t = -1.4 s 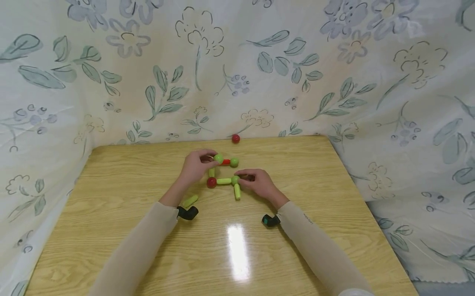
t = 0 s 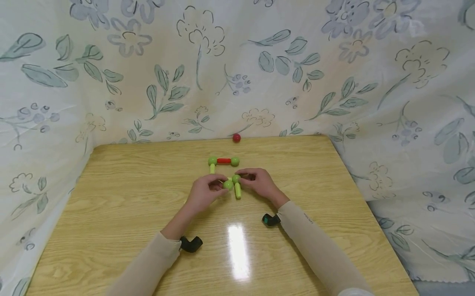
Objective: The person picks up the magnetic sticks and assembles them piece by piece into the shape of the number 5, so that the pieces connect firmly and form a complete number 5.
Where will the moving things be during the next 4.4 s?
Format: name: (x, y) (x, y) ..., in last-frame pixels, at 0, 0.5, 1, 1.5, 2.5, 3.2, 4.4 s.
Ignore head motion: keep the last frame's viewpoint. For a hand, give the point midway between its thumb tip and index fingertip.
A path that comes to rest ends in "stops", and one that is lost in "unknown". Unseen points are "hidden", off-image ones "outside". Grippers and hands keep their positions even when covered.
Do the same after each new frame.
green magnetic ball: (229, 184) (231, 195) (236, 201) stops
left hand: (229, 186) (233, 196) (238, 203) (239, 204) (224, 166) (224, 160) (223, 159)

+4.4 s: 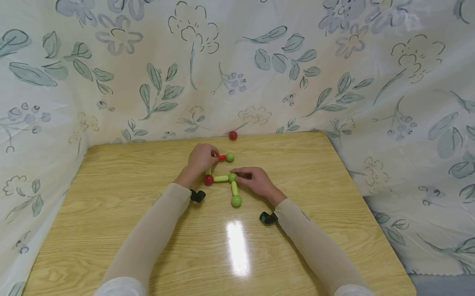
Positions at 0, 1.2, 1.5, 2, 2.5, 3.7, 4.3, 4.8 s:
yellow-green magnetic stick: (188, 199) (188, 199) (188, 199) (188, 199) (188, 197) (196, 200) (210, 204) (219, 204)
left hand: (219, 158) (203, 158) (194, 167) (186, 190) (187, 197) (195, 201) (211, 205) (220, 205)
right hand: (233, 176) (244, 177) (246, 187) (240, 199) (238, 202) stops

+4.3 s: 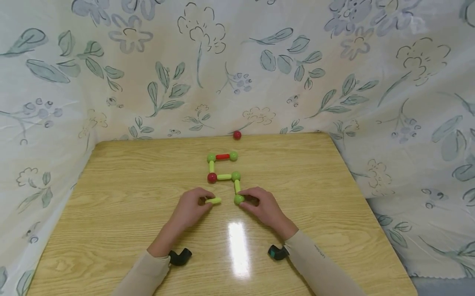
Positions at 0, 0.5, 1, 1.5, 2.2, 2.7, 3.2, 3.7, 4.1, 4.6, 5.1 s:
yellow-green magnetic stick: (214, 201) (222, 201) (226, 200) stops
left hand: (214, 202) (224, 203) (227, 202) (228, 201) (229, 201) (228, 193) (229, 162) (230, 144) (233, 136) stops

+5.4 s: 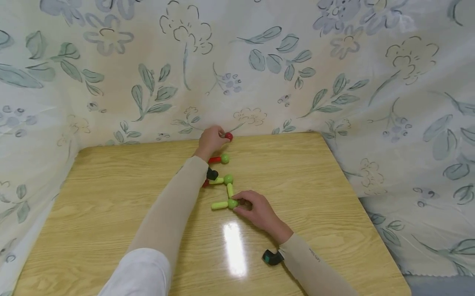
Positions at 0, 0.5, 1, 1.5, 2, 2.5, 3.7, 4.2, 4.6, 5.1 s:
red magnetic ball: (229, 136) (230, 136) (230, 138) (228, 139) (225, 138) (220, 141) (198, 163) (195, 179) (196, 192) (200, 202)
left hand: (228, 138) (229, 137) (230, 137) (229, 139) (226, 139) (221, 141) (200, 163) (197, 181) (198, 194) (203, 203)

